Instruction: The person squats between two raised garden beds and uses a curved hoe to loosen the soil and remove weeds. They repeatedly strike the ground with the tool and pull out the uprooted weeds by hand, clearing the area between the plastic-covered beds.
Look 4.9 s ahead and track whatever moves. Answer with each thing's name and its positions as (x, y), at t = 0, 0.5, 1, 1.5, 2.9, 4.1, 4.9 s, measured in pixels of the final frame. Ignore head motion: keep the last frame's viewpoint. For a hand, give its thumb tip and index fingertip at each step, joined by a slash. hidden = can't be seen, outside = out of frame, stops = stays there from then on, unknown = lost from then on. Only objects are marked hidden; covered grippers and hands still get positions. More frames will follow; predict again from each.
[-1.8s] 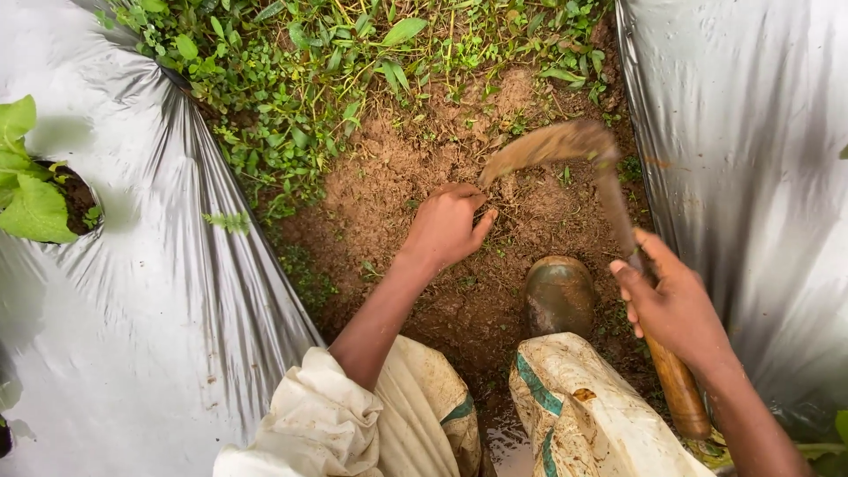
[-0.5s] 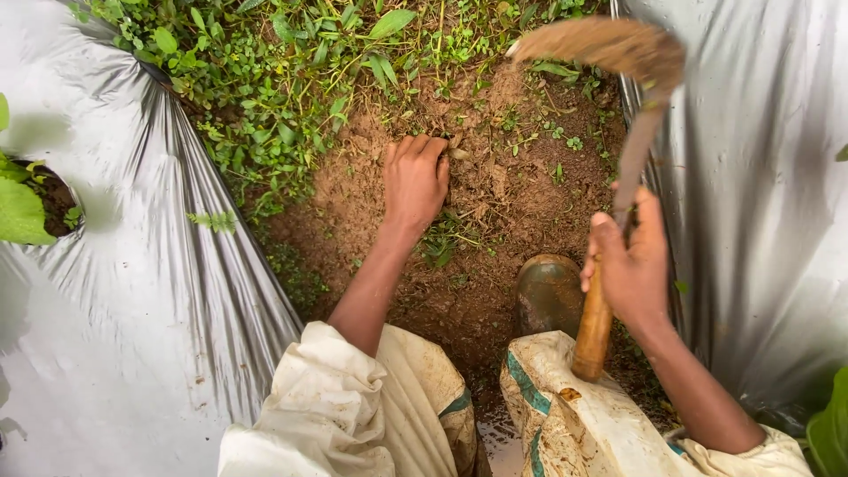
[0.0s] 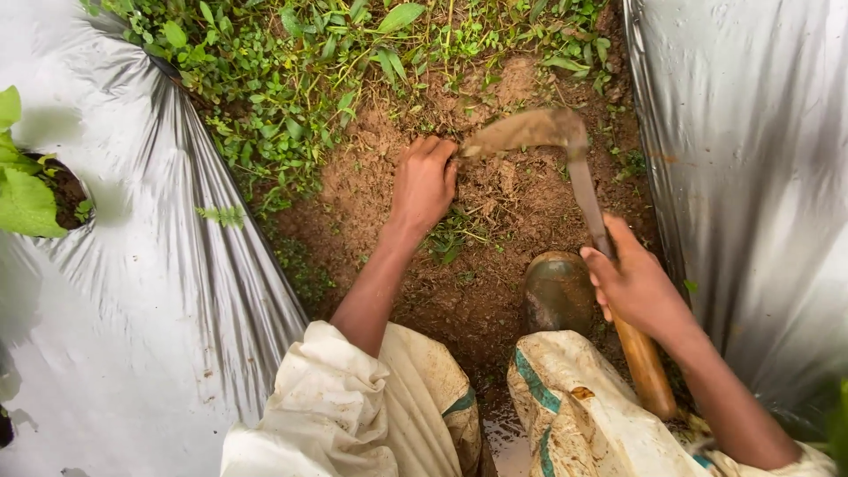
curved sickle hoe with wooden handle: (587, 201) (581, 205) (577, 235) (653, 204) (666, 169) (622, 190) (621, 190)
small bunch of uprooted weeds: (454, 232) (454, 232) (458, 241) (464, 253) stops
left hand: (449, 166)/(457, 158) (445, 187)/(458, 167) (447, 207)/(459, 203) (466, 234)/(466, 220) (493, 111)/(509, 106) (487, 133)/(493, 112) (462, 135)/(476, 120)
right hand: (590, 255)/(590, 225) (590, 261)/(582, 230) (588, 293)/(584, 274) (637, 265)/(639, 239) (645, 226)/(659, 183) (612, 235)/(617, 199) (612, 240)/(618, 202)

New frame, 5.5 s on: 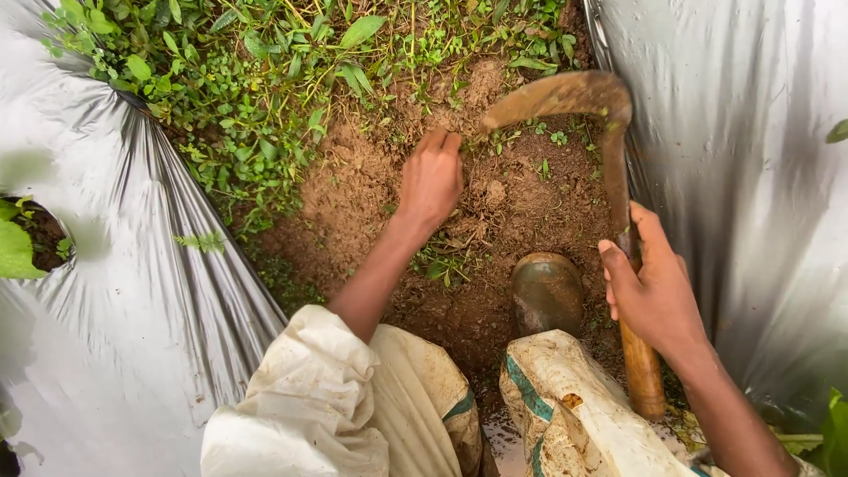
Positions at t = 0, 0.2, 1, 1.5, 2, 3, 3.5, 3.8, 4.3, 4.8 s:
curved sickle hoe with wooden handle: (617, 193) (629, 165) (642, 160) (599, 191) (579, 191) (570, 245) (589, 221) (580, 173) (501, 166) (496, 160)
left hand: (453, 154)/(457, 152) (463, 167)/(463, 151) (484, 153)/(474, 131) (457, 161)/(462, 150) (434, 168)/(442, 159) (459, 237)/(459, 211) (461, 261)/(443, 248) (435, 240)/(421, 228) (381, 221)/(377, 204) (379, 220)/(359, 189)
right hand: (605, 245)/(613, 205) (606, 226)/(620, 181) (616, 223)/(635, 176) (597, 251)/(597, 207) (581, 246)/(580, 204) (578, 293)/(567, 258) (593, 274)/(590, 229) (572, 225)/(566, 180) (508, 211)/(507, 177) (501, 211)/(505, 174)

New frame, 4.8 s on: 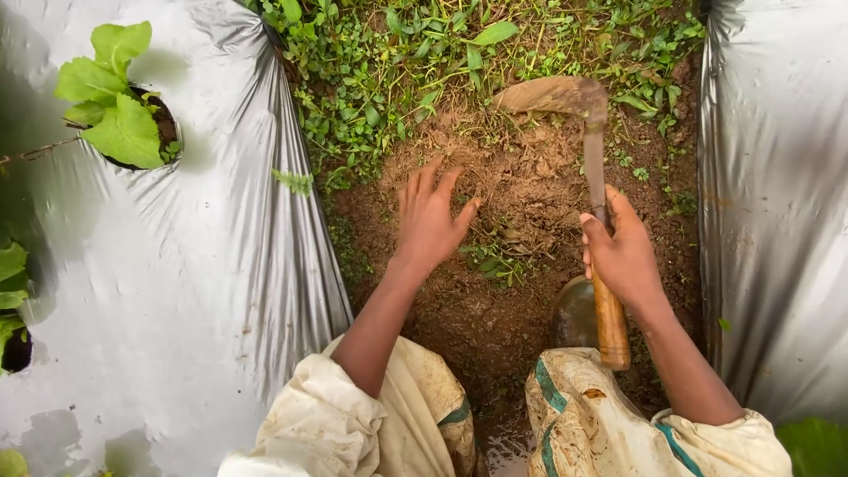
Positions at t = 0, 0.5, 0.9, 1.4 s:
curved sickle hoe with wooden handle: (595, 175) (639, 172) (641, 183) (623, 182)
left hand: (475, 202)/(461, 170) (380, 137)/(428, 134) (396, 167)/(401, 97) (320, 204)/(279, 148)
right hand: (590, 221)/(596, 190) (621, 220)/(635, 189) (623, 228)/(629, 196) (607, 231)/(614, 199)

